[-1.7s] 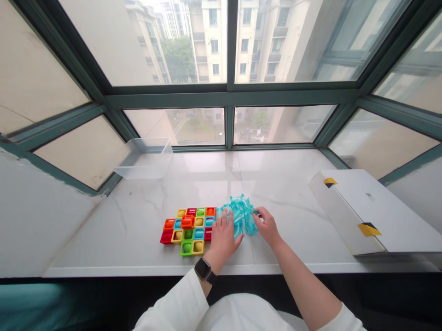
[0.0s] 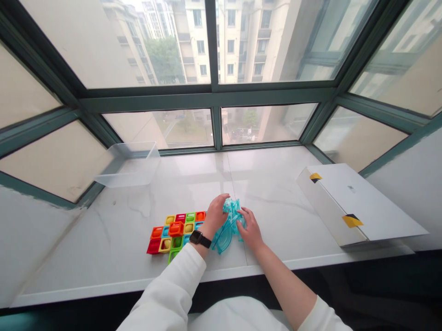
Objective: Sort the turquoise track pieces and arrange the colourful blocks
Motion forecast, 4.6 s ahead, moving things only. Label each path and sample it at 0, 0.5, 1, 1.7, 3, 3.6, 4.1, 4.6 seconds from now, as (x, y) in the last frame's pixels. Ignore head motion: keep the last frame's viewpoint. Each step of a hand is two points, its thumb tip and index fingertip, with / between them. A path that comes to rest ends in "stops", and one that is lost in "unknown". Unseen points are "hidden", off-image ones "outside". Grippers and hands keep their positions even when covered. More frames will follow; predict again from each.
left hand: (223, 210)/(231, 196) (228, 211)/(236, 201) (226, 217)/(222, 205) (228, 200)/(228, 203) (208, 235)/(208, 223) (208, 215)/(209, 214) (214, 239)/(214, 226) (213, 238)/(214, 235)
right hand: (239, 221)/(237, 211) (239, 221)/(237, 211) (238, 221)/(239, 206) (231, 223)/(235, 207) (245, 228)/(248, 216) (236, 232)/(234, 225) (246, 227)/(245, 219) (244, 228)/(243, 221)

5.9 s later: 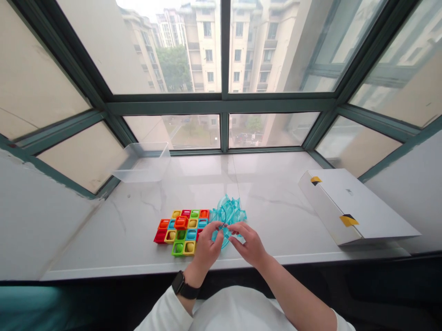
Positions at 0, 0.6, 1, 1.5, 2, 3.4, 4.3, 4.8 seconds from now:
curved turquoise track piece: (222, 216) (238, 217) (251, 212) (268, 202) (265, 205) stops
left hand: (220, 230)/(224, 226) (236, 224)/(238, 225) (250, 225)/(253, 218) (239, 222)/(243, 218) (229, 221)/(231, 218) (211, 231)/(208, 235) (215, 229)/(214, 234) (231, 234)/(231, 228)
right hand: (232, 237)/(228, 229) (242, 231)/(238, 229) (259, 226)/(254, 224) (272, 214)/(269, 213) (268, 216)/(266, 216) (232, 237)/(226, 233) (222, 239)/(218, 232) (237, 236)/(231, 227)

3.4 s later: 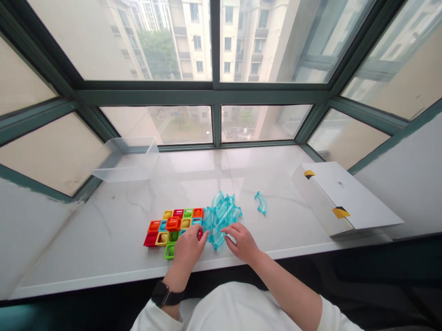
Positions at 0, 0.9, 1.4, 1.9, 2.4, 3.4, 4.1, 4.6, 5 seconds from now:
straight turquoise track piece: (225, 219) (222, 219) (224, 215) (233, 213) (246, 204) (243, 203) stops
left hand: (205, 231)/(203, 235) (210, 230)/(209, 235) (227, 235)/(226, 228) (232, 231)/(228, 227) (246, 221)/(244, 212) (236, 229)/(239, 221) (238, 230)/(239, 222) (233, 231)/(236, 226) (219, 235)/(222, 229)
right hand: (228, 236)/(221, 232) (217, 240)/(213, 233) (233, 236)/(226, 228) (240, 235)/(233, 231) (255, 224)/(249, 221) (251, 216)/(245, 214) (249, 218)/(243, 215) (262, 212)/(260, 207) (262, 213)/(259, 211)

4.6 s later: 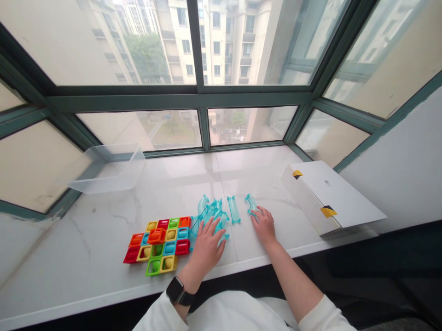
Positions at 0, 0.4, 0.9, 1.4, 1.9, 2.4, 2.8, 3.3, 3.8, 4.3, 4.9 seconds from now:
curved turquoise track piece: hidden (224, 228) (224, 228) (224, 228) (223, 229) (219, 236) (226, 237) (230, 240) (227, 243) (214, 249) (209, 232)
straight turquoise track piece: hidden (210, 224) (210, 224) (210, 223) (208, 226) (201, 233) (196, 230) (200, 229) (204, 231) (203, 228) hidden
left hand: (223, 238)/(226, 233) (208, 244)/(212, 237) (199, 243)/(202, 233) (203, 239)/(204, 237) (197, 239)/(198, 240) (190, 251)/(189, 253) (186, 249)/(184, 252) (194, 249)/(193, 254) (201, 248)/(201, 246) (214, 243)/(220, 244) (211, 237)/(213, 244)
right hand: (253, 215)/(251, 211) (254, 217)/(251, 215) (252, 226)/(247, 222) (226, 245)/(225, 233) (227, 244)/(224, 235) (223, 247)/(222, 236) (221, 247)/(222, 237) (223, 246)/(223, 236) (218, 252)/(216, 239) (209, 266)/(202, 254) (223, 238)/(220, 238)

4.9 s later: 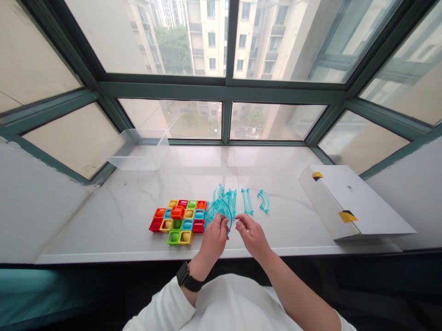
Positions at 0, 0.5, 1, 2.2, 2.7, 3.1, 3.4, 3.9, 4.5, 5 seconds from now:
curved turquoise track piece: (225, 214) (235, 222) (237, 227) (257, 211) (267, 200) (264, 198) stops
left hand: (227, 219)/(227, 226) (236, 228)/(232, 237) (242, 234)/(237, 239) (256, 219)/(255, 216) (263, 207)/(265, 206) (260, 205)/(261, 203) (260, 205)/(260, 204) (258, 204)/(259, 204) (259, 204)/(259, 204) (248, 197)/(250, 196)
right hand: (238, 221)/(234, 222) (238, 221)/(238, 226) (244, 216)/(243, 228) (260, 227)/(257, 222) (273, 213)/(270, 209) (270, 209)/(266, 206) (269, 210)/(265, 206) (268, 210)/(264, 206) (268, 210)/(264, 206) (269, 211)/(267, 202)

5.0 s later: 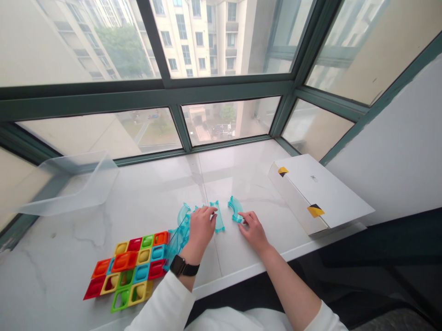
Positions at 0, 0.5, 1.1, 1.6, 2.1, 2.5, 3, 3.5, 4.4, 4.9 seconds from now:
straight turquoise track piece: hidden (181, 239) (181, 239) (181, 239) (183, 240) (178, 243) (189, 268) (193, 266) (188, 273) (215, 232)
left hand: (215, 215)/(218, 212) (152, 261)/(153, 256) (152, 278)/(157, 270) (153, 283)/(159, 275) (175, 266)/(171, 261) (174, 262)/(172, 259) (187, 291)/(182, 284) (187, 289)/(189, 276) (184, 269)/(193, 262) (210, 248)/(214, 240)
right hand: (242, 223)/(238, 214) (229, 245)/(225, 235) (219, 241)/(217, 229) (220, 240)/(220, 227) (223, 243)/(223, 229) (226, 250)/(224, 235) (191, 274)/(192, 272) (192, 266)/(196, 270) (192, 288)/(196, 274) (216, 256)/(213, 254)

